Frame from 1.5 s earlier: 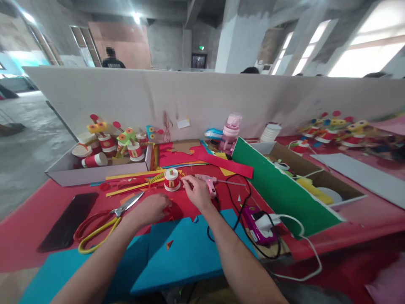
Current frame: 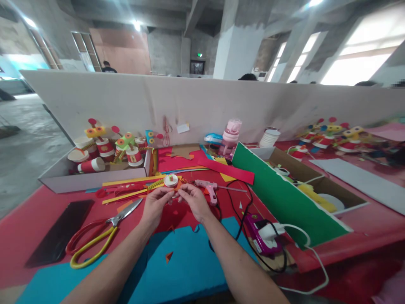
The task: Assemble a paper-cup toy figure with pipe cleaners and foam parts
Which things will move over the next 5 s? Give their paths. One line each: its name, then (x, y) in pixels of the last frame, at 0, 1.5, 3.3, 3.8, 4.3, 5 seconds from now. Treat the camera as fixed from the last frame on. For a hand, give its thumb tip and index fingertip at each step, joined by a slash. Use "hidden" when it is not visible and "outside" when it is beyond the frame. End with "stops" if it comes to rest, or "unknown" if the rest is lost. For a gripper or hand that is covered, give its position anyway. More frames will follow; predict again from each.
pink hot glue gun: (209, 188) (209, 176) (186, 189) (186, 189) (207, 179) hidden
small orange foam piece: (176, 191) (167, 190) (162, 186) (162, 187) (161, 186) (165, 188)
left hand: (174, 192)/(173, 191) (170, 190)/(169, 192) (164, 187)/(164, 189) (164, 187)/(164, 189) (164, 188)/(161, 189) (167, 188)/(163, 188)
right hand: (178, 191)/(178, 190) (211, 175)/(207, 180) (183, 196)/(186, 200) (184, 196)/(185, 198) (202, 182)/(199, 188) (199, 180)/(201, 185)

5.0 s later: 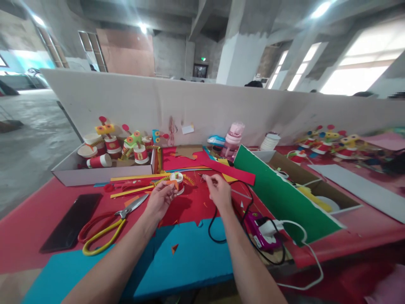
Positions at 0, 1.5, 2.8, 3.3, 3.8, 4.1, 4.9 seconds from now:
small orange foam piece: (173, 184) (199, 177) (198, 178) (197, 179) (200, 193) stops
left hand: (175, 184)/(170, 184) (194, 177)/(194, 176) (195, 177)/(195, 176) (195, 176)/(195, 176) (185, 177)/(185, 174) (174, 196)/(178, 194) (171, 196)/(176, 194)
right hand: (205, 177)/(206, 183) (204, 176)/(203, 176) (201, 179)/(198, 177) (200, 180)/(196, 177) (215, 173)/(212, 171) (204, 178)/(206, 176) (182, 190)/(180, 187)

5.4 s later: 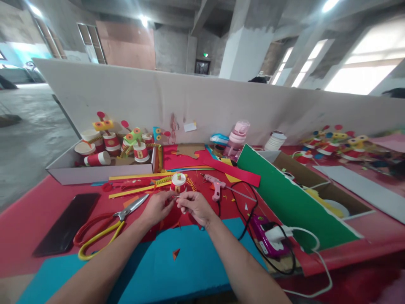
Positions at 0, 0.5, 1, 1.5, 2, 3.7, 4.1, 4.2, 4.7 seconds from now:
yellow foam sheet: (228, 165) (228, 165) (228, 165) (228, 165) (228, 165) (228, 165) (225, 156) (225, 142) (165, 172)
left hand: (174, 201)/(179, 198) (175, 203)/(178, 198) (156, 182)/(159, 182) (171, 193)/(167, 199) (174, 197)/(168, 206) (171, 199)/(179, 196) (174, 203)/(180, 201) (174, 203)/(180, 201) (152, 183)/(164, 184)
right hand: (178, 201)/(179, 202) (173, 209)/(169, 205) (223, 175)/(221, 178) (184, 196)/(181, 190) (175, 201)/(175, 198) (222, 158)/(217, 157) (232, 139)/(231, 140) (238, 132)/(236, 131) (188, 178)/(190, 176)

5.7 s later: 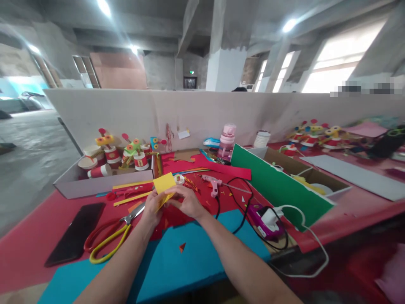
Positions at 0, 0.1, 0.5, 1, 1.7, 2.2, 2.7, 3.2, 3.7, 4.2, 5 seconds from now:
yellow foam sheet: (165, 187) (165, 187) (169, 188) (175, 197) (177, 209) (180, 203) (181, 201) (179, 201) stops
right hand: (169, 202)/(164, 195) (167, 202)/(165, 197) (171, 199)/(172, 199) (178, 190)/(178, 194) (177, 195)/(177, 195) (185, 186)/(179, 191) (183, 188)/(181, 189) (181, 192)/(180, 193) stops

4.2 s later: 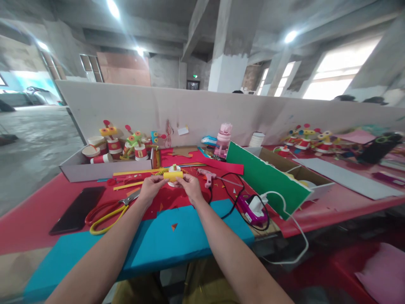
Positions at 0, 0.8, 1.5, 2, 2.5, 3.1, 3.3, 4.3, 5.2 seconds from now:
right hand: (177, 176)/(176, 178) (177, 177)/(177, 179) (185, 171)/(183, 172) (169, 184)/(172, 171) (172, 180)/(174, 168) (186, 169)/(185, 172) (178, 177)/(178, 178) (181, 175)/(183, 177) (181, 175)/(181, 178)

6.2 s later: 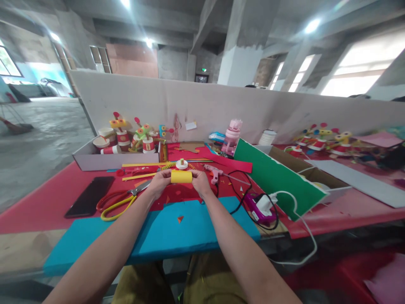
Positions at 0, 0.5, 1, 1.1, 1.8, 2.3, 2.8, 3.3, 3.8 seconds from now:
pink hot glue gun: (215, 171) (215, 171) (215, 171) (215, 171) (215, 171) (210, 169) (210, 159) (191, 166) (183, 170)
left hand: (180, 180)/(179, 174) (179, 178)/(177, 173) (179, 177)/(177, 172) (179, 177)/(178, 171) (178, 177)/(178, 172) (179, 177)/(178, 172) (178, 177)/(178, 173) (175, 176)/(177, 173) (172, 177)/(176, 173)
right hand: (184, 176)/(182, 175) (183, 176)/(180, 175) (185, 175)/(181, 175) (185, 175)/(181, 174) (208, 164)/(205, 164) (215, 175)/(216, 175) (213, 160)/(211, 166) (201, 177)/(199, 172) (195, 181)/(193, 172)

